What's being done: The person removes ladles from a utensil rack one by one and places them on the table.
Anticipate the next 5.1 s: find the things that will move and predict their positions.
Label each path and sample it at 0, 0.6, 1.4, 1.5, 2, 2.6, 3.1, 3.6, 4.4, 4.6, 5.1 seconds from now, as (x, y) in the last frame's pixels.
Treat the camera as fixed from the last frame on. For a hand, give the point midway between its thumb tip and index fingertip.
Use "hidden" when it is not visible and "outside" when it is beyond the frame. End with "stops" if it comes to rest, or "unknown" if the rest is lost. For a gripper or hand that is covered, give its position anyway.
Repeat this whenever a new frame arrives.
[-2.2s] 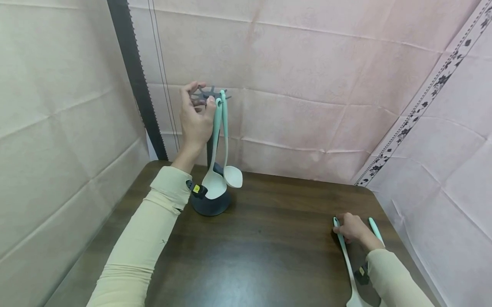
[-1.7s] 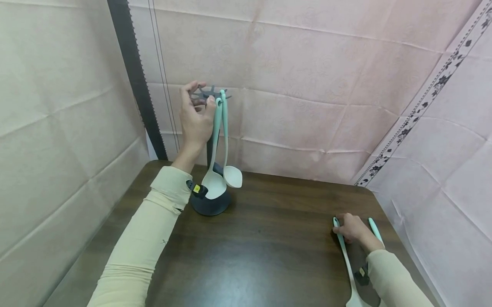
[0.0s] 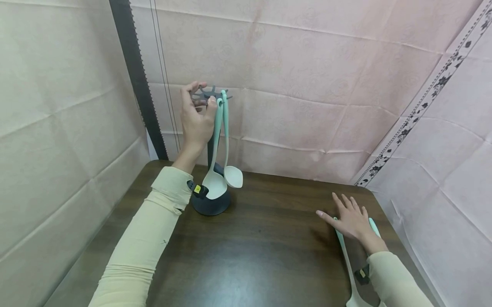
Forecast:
right hand: (325, 203) (323, 202) (311, 185) (308, 183) (297, 173) (285, 164) (272, 157) (258, 149) (249, 137) (244, 132) (235, 121)

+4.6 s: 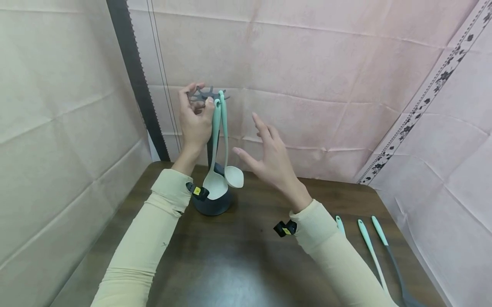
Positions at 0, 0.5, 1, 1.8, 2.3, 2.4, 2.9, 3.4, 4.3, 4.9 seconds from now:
white ladle with mint handle: (214, 155) (214, 155) (214, 155) (211, 155) (214, 158) (215, 159) (220, 160) (221, 164) (229, 160) (229, 158)
right hand: (242, 132) (233, 121) (223, 116) (214, 113) (214, 112) (214, 112) (214, 113) (215, 114) (218, 114) (219, 113)

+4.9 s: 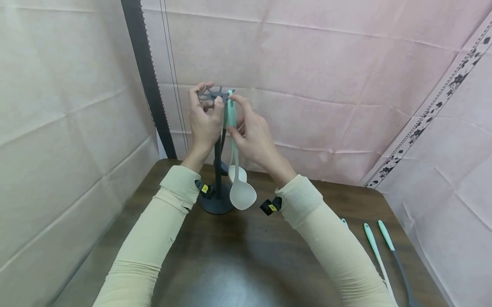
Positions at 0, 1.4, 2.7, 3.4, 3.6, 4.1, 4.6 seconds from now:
white ladle with mint handle: (236, 157) (246, 160) (259, 165) (267, 167) (270, 168) (279, 170) (287, 173)
right hand: (228, 112) (246, 115) (262, 121) (270, 125) (273, 126) (282, 127) (289, 131)

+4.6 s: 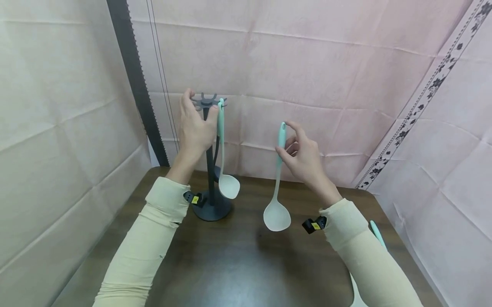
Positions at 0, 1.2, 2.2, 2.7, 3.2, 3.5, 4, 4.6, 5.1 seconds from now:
white ladle with mint handle: (278, 177) (301, 191) (314, 202) (320, 210) (320, 220) (322, 228) (323, 239) (324, 250) (324, 257)
right hand: (279, 135) (301, 148) (314, 156) (320, 164) (320, 172) (320, 179) (319, 189) (318, 198) (316, 204)

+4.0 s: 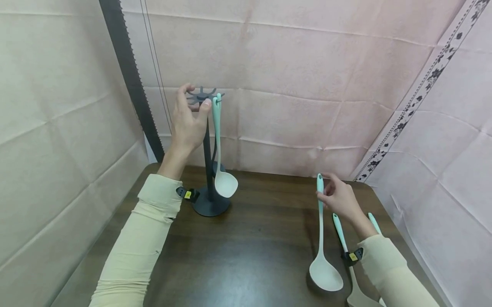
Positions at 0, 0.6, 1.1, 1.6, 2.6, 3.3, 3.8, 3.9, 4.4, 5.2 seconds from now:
white ladle with mint handle: (321, 233) (323, 243) (322, 250) (324, 255) (324, 261) (323, 265) stops
right hand: (317, 183) (317, 192) (315, 198) (315, 204) (313, 211) (311, 218) (310, 220) stops

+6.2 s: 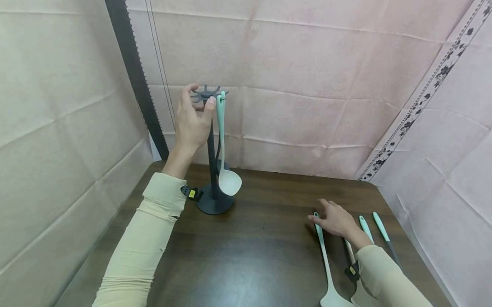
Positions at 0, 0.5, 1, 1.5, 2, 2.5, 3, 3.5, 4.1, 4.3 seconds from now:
right hand: (312, 209) (307, 206) (305, 206) (306, 201) (303, 200) unknown

